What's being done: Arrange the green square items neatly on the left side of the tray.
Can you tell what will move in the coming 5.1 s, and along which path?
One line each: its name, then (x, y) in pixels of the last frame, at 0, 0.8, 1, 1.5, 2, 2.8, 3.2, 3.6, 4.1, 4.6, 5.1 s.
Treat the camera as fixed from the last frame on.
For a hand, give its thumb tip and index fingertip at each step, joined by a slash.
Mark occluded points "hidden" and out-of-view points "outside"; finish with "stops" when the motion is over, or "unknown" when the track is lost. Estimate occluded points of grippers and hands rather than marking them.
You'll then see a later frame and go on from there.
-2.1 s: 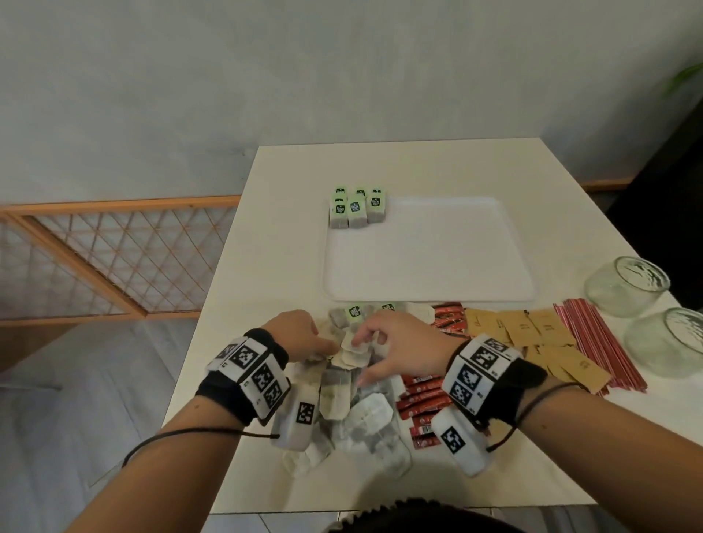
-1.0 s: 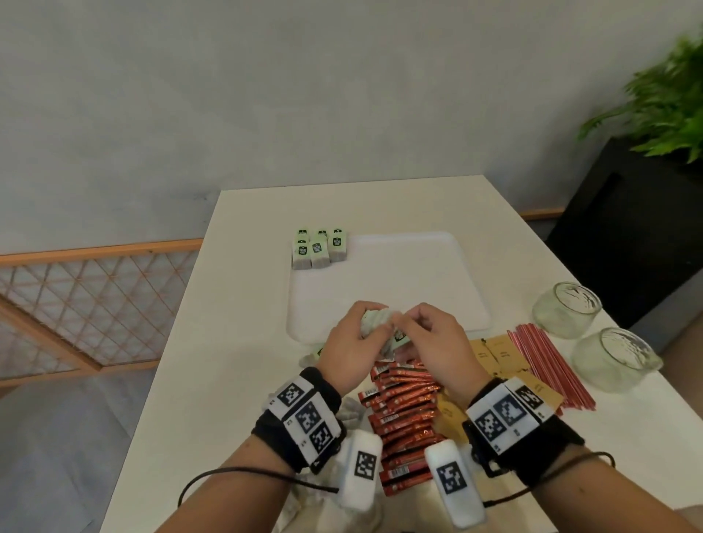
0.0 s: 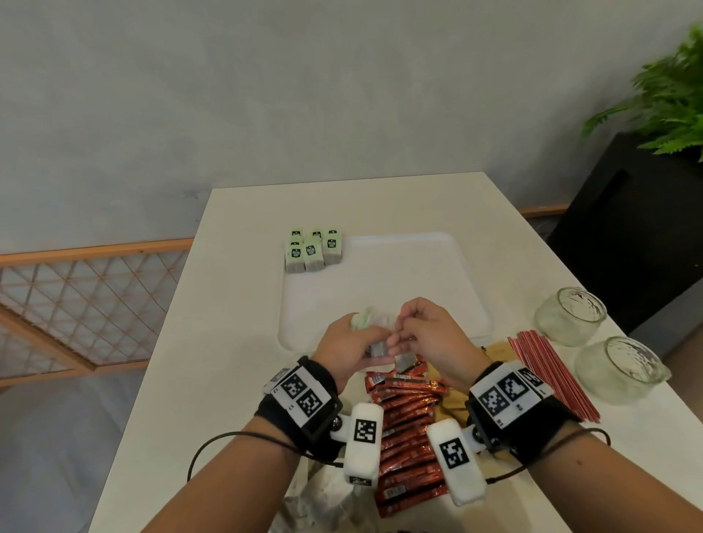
bunch of green-tagged tea bags: (371, 327) (341, 305) (329, 296) (307, 277) (308, 260) (306, 280) (310, 284) (309, 283) (316, 276) (320, 277) (277, 290)
green-tagged tea bag: hidden (364, 306) (352, 299) (341, 279) (330, 256) stops
green-tagged tea bag: hidden hidden hidden hidden hidden hidden (334, 298) (354, 283) (335, 288) (344, 286) (322, 281)
left hand: (392, 334)/(391, 325) (364, 302)/(367, 304) (350, 287)/(352, 295) (317, 273)/(310, 265) (317, 256)/(314, 252) (328, 279)/(325, 275) (328, 279)/(329, 280) (323, 281)/(321, 279) (340, 271)/(340, 272) (338, 275)/(340, 272) (277, 282)/(280, 285)
right hand: (406, 330)/(397, 319) (370, 305)/(367, 307) (362, 299)/(353, 298) (347, 270)/(348, 272) (336, 249)/(338, 247) (327, 287)/(334, 280) (337, 290)/(342, 291) (359, 272)/(365, 278) (343, 281)/(341, 286) (345, 269)/(336, 264) (328, 273)/(325, 271)

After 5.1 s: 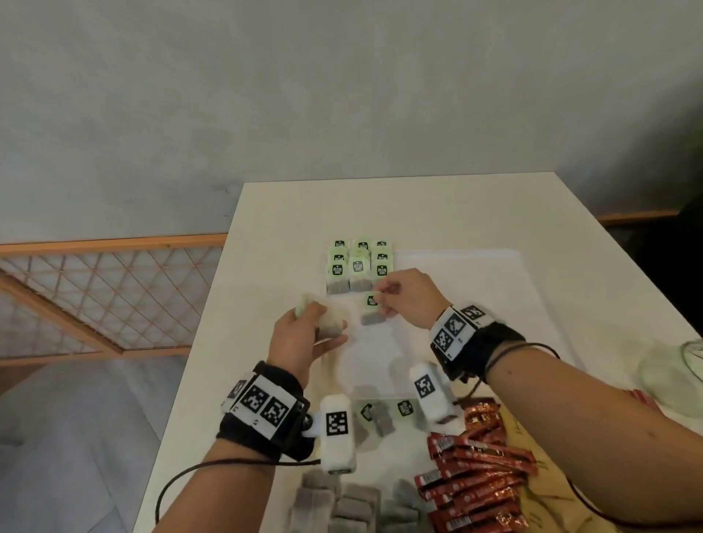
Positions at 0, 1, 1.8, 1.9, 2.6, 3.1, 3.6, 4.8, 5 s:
bunch of green-tagged tea bags: (323, 319) (327, 311) (352, 318) (346, 316) (332, 299) (366, 312) (385, 320) hidden hidden
green-tagged tea bag: (372, 307) (339, 281) stops
green-tagged tea bag: hidden (357, 323) (383, 330) (385, 319) (361, 285) stops
green-tagged tea bag: hidden hidden hidden hidden hidden (385, 311) (403, 333) (383, 283) (384, 281)
left hand: (323, 309)/(326, 312) (328, 313)/(337, 313) (357, 317)/(365, 327) (350, 316)/(358, 329) (331, 302)/(341, 304) (377, 311)/(380, 307) (403, 316)/(412, 323) (343, 313)/(350, 306) (348, 307)/(354, 307)
right hand: (380, 297)/(376, 294) (361, 317)/(364, 316) (390, 312)/(387, 314) (391, 302)/(389, 305) (360, 268)/(358, 266) (382, 300)/(387, 304) (415, 307)/(408, 325) (389, 268)/(388, 271) (391, 263)/(393, 263)

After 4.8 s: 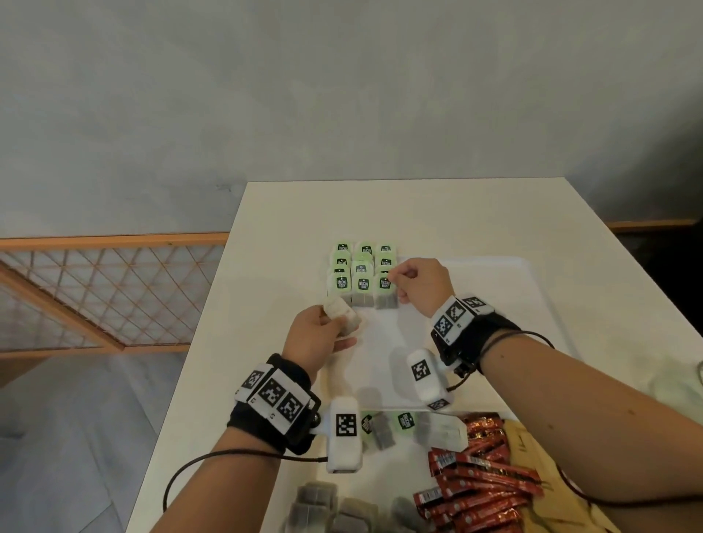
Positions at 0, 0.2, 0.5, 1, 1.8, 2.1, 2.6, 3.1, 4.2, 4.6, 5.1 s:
green-tagged tea bag: (343, 315) (351, 314) (370, 317) (367, 326) (342, 299) (342, 293) stops
bunch of green-tagged tea bags: hidden hidden hidden hidden hidden hidden (311, 532) (312, 522) (424, 428) (445, 414) (392, 377)
left hand: (344, 320)/(351, 313) (349, 314)/(355, 314) (367, 318)/(373, 323) (383, 339)/(372, 320) (341, 311)/(327, 292) (336, 313)/(326, 294) (341, 416)/(337, 385) (317, 532)/(333, 471) (428, 418)/(439, 417) (452, 410)/(454, 398) (412, 380)/(404, 363)
right hand: (392, 274)/(392, 277) (394, 269)/(397, 270) (375, 306)/(377, 305) (375, 318)/(386, 326) (353, 291)/(353, 296) (354, 287)/(352, 286) (352, 404)/(351, 393) outside/(347, 507) (465, 422)/(475, 412) (503, 420)/(479, 405) (428, 367)/(429, 367)

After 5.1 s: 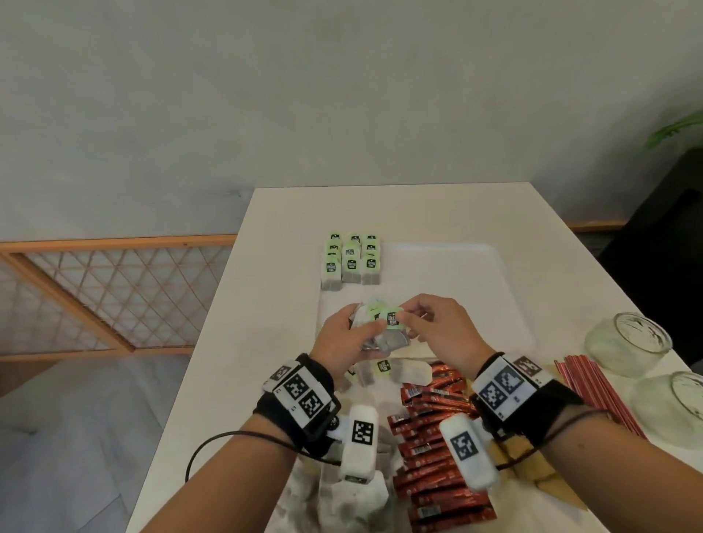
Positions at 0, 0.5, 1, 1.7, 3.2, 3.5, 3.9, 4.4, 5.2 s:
bunch of green-tagged tea bags: (370, 323) (332, 300) (338, 298) (341, 296) (346, 299) (329, 300) (307, 286) (310, 289) (350, 297)
green-tagged tea bag: (393, 326) (379, 291) (373, 273) stops
green-tagged tea bag: hidden hidden hidden (368, 304) (350, 270) stops
green-tagged tea bag: hidden hidden hidden (346, 301) (364, 304) (373, 307) (342, 298) (332, 279) (331, 275)
left hand: (385, 324)/(381, 315) (338, 301)/(334, 295) (345, 297)/(337, 293) (346, 300)/(351, 299) (356, 294)/(360, 295) (328, 291)/(336, 294) (304, 284)/(312, 284) (309, 286)/(311, 283) (346, 294)/(346, 298)
right hand: (398, 314)/(399, 315) (383, 284)/(384, 283) (378, 264)/(382, 260) (370, 293)/(365, 287) (370, 295)/(370, 299) (378, 299)/(381, 298) (349, 292)/(352, 290) (339, 269)/(342, 268) (388, 277)/(391, 284)

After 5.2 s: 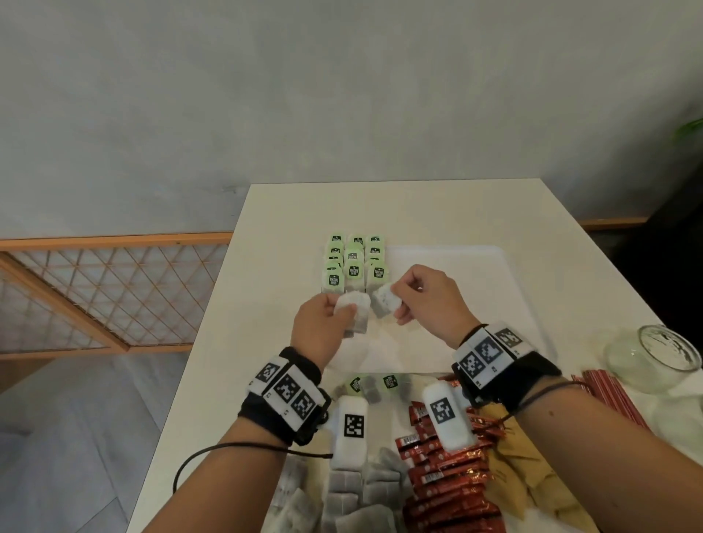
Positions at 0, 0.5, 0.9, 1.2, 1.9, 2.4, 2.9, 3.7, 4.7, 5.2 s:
bunch of green-tagged tea bags: (354, 309) (361, 307) (368, 306) (348, 306) (323, 298) hidden hidden hidden hidden hidden
green-tagged tea bag: (386, 299) (385, 311) (380, 310) (371, 308) (355, 286) stops
green-tagged tea bag: hidden hidden hidden hidden hidden (367, 295) (383, 304) (383, 303) (375, 283) (375, 283)
green-tagged tea bag: hidden hidden hidden hidden hidden (343, 299) (340, 300) (334, 303) (369, 302) (353, 309)
left hand: (350, 305)/(350, 309) (389, 311)/(387, 304) (376, 305)/(379, 299) (357, 301)/(356, 297) (316, 293)/(321, 290) (350, 285)/(351, 281) (385, 300)/(396, 301) (336, 288)/(344, 286) (359, 294)/(361, 292) (348, 306)/(350, 316)
right hand: (395, 287)/(398, 294) (396, 293)/(400, 295) (384, 300)/(381, 293) (376, 299)/(376, 301) (359, 277)/(366, 273) (377, 286)/(382, 289) (389, 292)/(387, 300) (396, 292)/(395, 296) (367, 284)/(370, 291) (361, 291)/(368, 302)

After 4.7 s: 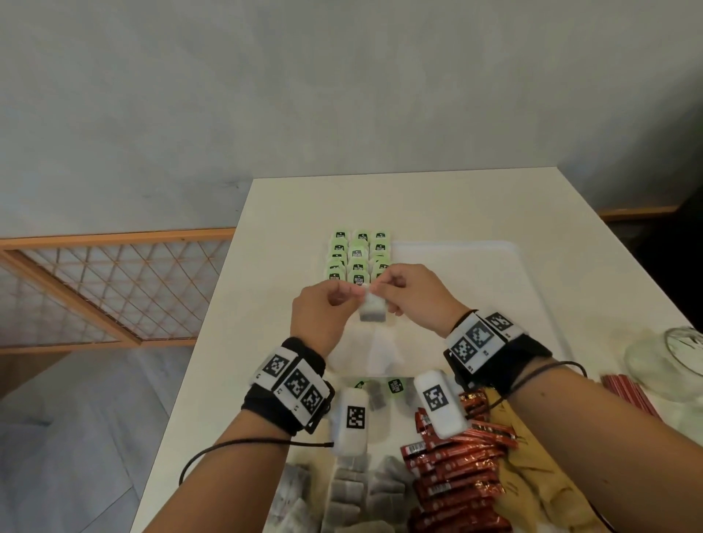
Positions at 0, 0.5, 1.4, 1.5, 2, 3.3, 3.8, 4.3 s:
green-tagged tea bag: (372, 304) (357, 311) (337, 297) (338, 296) (335, 300) stops
bunch of grey tea bags: hidden hidden (351, 477) (351, 477) (351, 477) (356, 435) (381, 410) (428, 410)
bunch of grey tea bags: hidden hidden (388, 491) (388, 491) (388, 491) (420, 444) (430, 402) hidden
left hand: (362, 295)/(364, 294) (351, 307)/(353, 318) (335, 314)/(327, 299) (332, 311)/(328, 300) (355, 368)/(350, 353) (359, 444)/(349, 446) (382, 416)/(398, 404) (421, 371)/(463, 392)
right hand: (371, 284)/(374, 292) (364, 293)/(372, 304) (382, 292)/(394, 287) (381, 293)/(395, 286) (381, 384)/(384, 369) (419, 463)/(416, 423) (429, 412)/(435, 393) (438, 391)/(441, 389)

